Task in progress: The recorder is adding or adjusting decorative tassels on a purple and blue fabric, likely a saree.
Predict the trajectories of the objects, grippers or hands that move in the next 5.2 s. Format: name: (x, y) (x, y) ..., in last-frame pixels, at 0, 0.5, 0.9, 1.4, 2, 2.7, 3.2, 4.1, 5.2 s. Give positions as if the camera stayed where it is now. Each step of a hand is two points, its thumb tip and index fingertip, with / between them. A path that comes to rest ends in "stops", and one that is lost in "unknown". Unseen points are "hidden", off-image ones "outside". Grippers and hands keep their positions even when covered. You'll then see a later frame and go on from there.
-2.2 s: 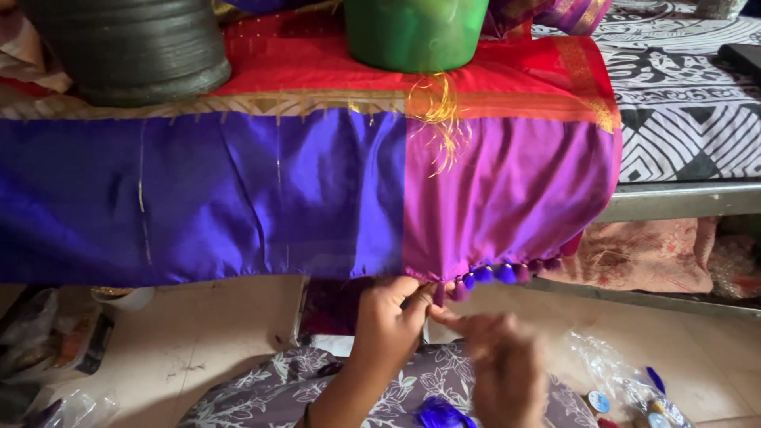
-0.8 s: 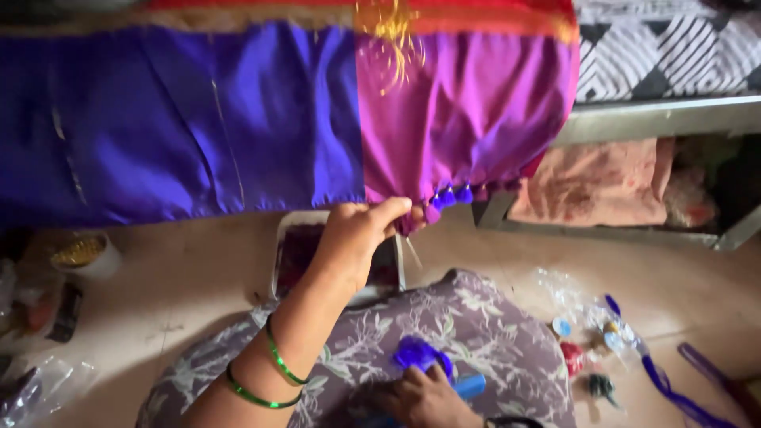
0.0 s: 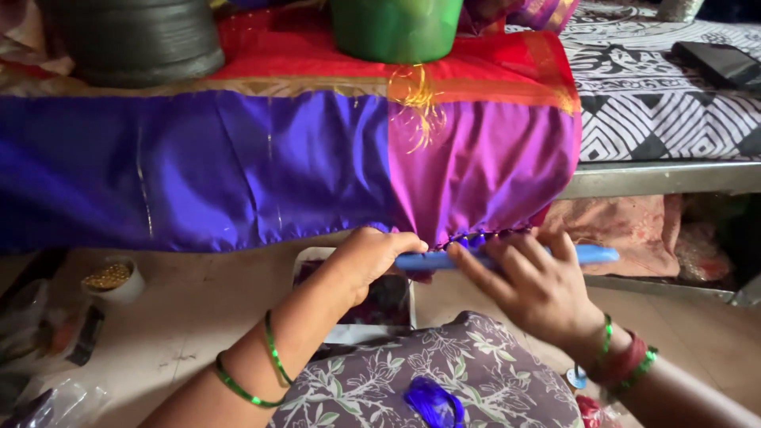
blue plastic comb: (505, 257) (486, 277) hidden hidden hidden hidden hidden (449, 382) (449, 382)
magenta silk tassel: (420, 269) (415, 266) (428, 269) (422, 277) (431, 287) (442, 290) (418, 275) (424, 285) (407, 256)
left hand: (424, 245)/(427, 255) (423, 250)/(415, 252) (426, 267)/(435, 275) (423, 281)/(426, 270) (428, 275)/(439, 280) (438, 278)/(443, 285) (401, 265)/(408, 264) (420, 273)/(429, 277) (394, 260)/(393, 249)
right hand: (491, 279)/(452, 245) (481, 295)/(444, 266) (454, 383)/(443, 363) (437, 277)/(428, 278) (464, 268)/(480, 275) (470, 319)/(464, 315) (711, 289)/(708, 293) (422, 323)/(434, 293) (408, 239)/(400, 234)

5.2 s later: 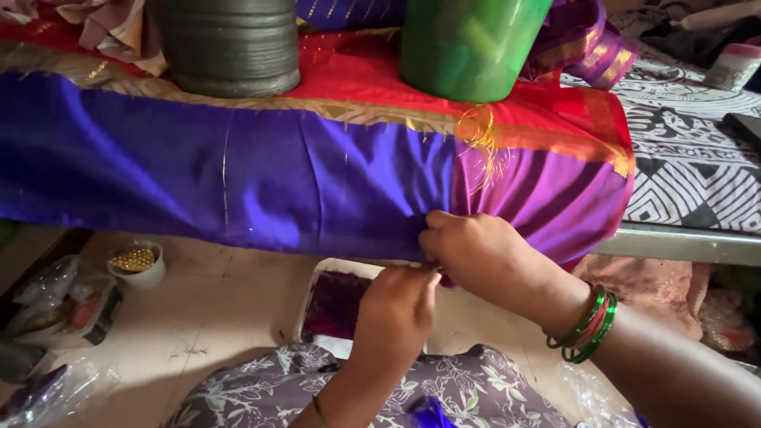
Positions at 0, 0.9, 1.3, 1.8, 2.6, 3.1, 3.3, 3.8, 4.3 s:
magenta silk tassel: (445, 278) (446, 293) (451, 292) (456, 290) (453, 283) (455, 288) (451, 287) (448, 289) (454, 287)
left hand: (432, 280)/(431, 269) (439, 296)/(437, 290) (438, 293)/(441, 280) (450, 297)/(454, 290) (453, 291)/(449, 287) (459, 295)/(450, 291) (458, 293)/(446, 286) (436, 277)/(429, 273) (461, 299)/(456, 295)
right hand: (445, 261)/(438, 255) (473, 316)/(461, 311) (441, 269)/(439, 266) (493, 303)/(491, 294) (466, 281)/(474, 272) (467, 285)/(463, 283) (461, 284)/(459, 284) (461, 284)/(459, 284) (463, 285)/(473, 282)

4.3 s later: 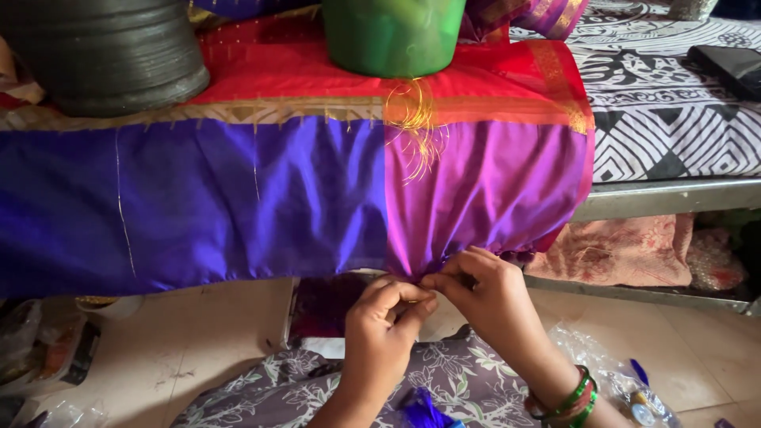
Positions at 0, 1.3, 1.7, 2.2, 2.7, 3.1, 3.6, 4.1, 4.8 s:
left hand: (433, 302)/(428, 298) (415, 296)/(416, 298) (425, 309)/(427, 303) (428, 309)/(418, 301) (410, 290)/(406, 277) (407, 276)/(397, 283) (428, 293)/(428, 286) (409, 286)/(412, 285) (427, 297)/(429, 290)
right hand: (436, 284)/(446, 279) (441, 289)/(436, 279) (443, 265)/(437, 259) (440, 289)/(438, 282) (446, 289)/(445, 280) (456, 296)/(433, 287) (446, 307)/(447, 298) (430, 287)/(425, 271) (440, 298)/(432, 286)

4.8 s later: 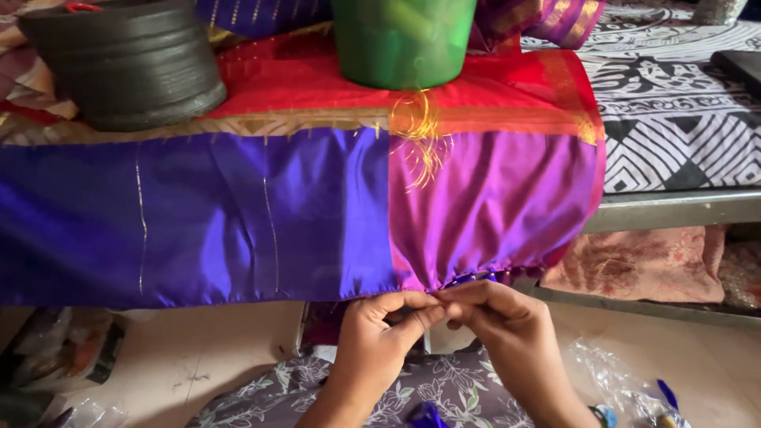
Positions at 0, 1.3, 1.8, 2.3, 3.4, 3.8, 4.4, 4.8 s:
black-handled scissors: hidden outside outside (503, 379) (492, 337) (490, 327) (481, 317) (480, 315)
magenta silk tassel: (434, 298) (407, 277) (414, 267) (410, 281) (403, 282) stops
left hand: (439, 313)/(440, 307) (402, 306)/(400, 296) (404, 272)/(399, 281) (386, 294)/(383, 299) (351, 283)/(350, 284) (354, 282)/(352, 277) (356, 286)/(355, 290) (353, 292)/(354, 296)
right hand: (452, 315)/(444, 302) outside unknown

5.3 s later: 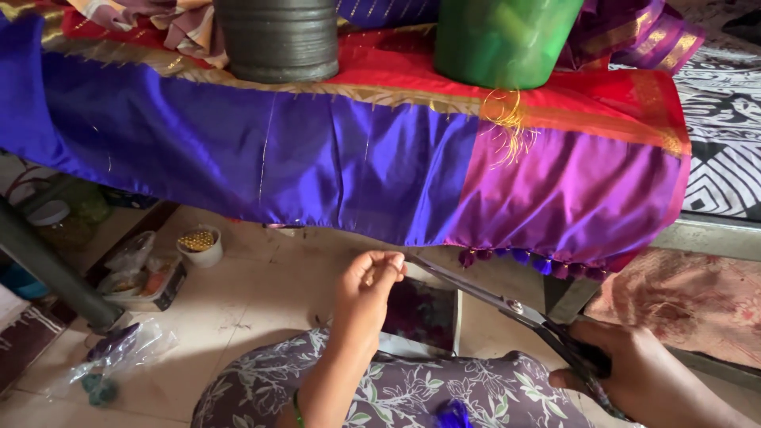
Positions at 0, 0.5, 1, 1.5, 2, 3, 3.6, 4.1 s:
black-handled scissors: (526, 314) (515, 313) (511, 308) (504, 312) (476, 298) (488, 297) (478, 295) (514, 322)
left hand: (398, 259)/(401, 260) (391, 263)/(394, 264) (400, 262)/(402, 264) (369, 249)/(370, 252) (369, 261)/(370, 262) (369, 255)/(373, 256) (367, 258)/(369, 261) (383, 267)/(383, 262)
right hand: (558, 380)/(585, 359) (547, 376)/(569, 358) (540, 374)/(565, 352) (535, 374)/(557, 348) (498, 356)/(514, 329) (514, 358)/(533, 328) (507, 354)/(521, 325) (557, 381)/(561, 346)

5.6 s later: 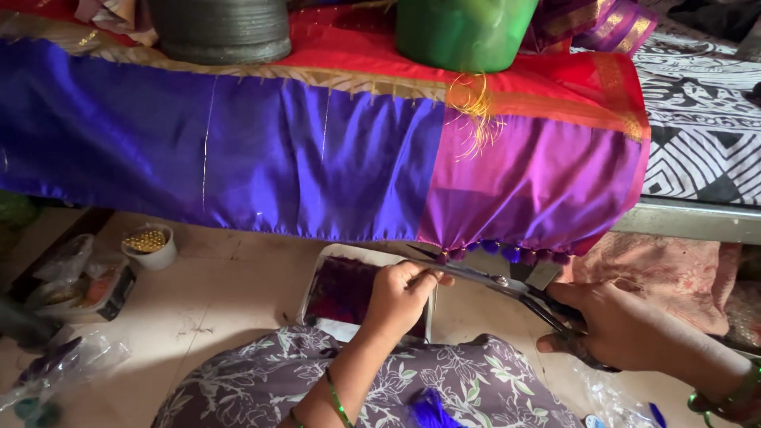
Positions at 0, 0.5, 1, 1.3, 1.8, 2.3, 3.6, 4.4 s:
black-handled scissors: (516, 288) (522, 321) hidden hidden hidden hidden hidden outside
blue silk thread bundle: (432, 409) (432, 409) (432, 409) (432, 409) (432, 409) (432, 409) (507, 391) (484, 349)
left hand: (437, 272)/(446, 272) (419, 288)/(423, 287) (367, 315)/(368, 311) (360, 335)/(358, 332) (368, 331)/(366, 331) (379, 339)/(362, 317) outside/(503, 378) (477, 375)/(465, 377)
right hand: (537, 351)/(554, 310) (553, 377)/(576, 356) (505, 424)/(500, 412) (405, 345)/(404, 339) (401, 334)/(400, 338) (497, 297)/(488, 282) (529, 396)/(533, 389) (517, 323)/(517, 319)

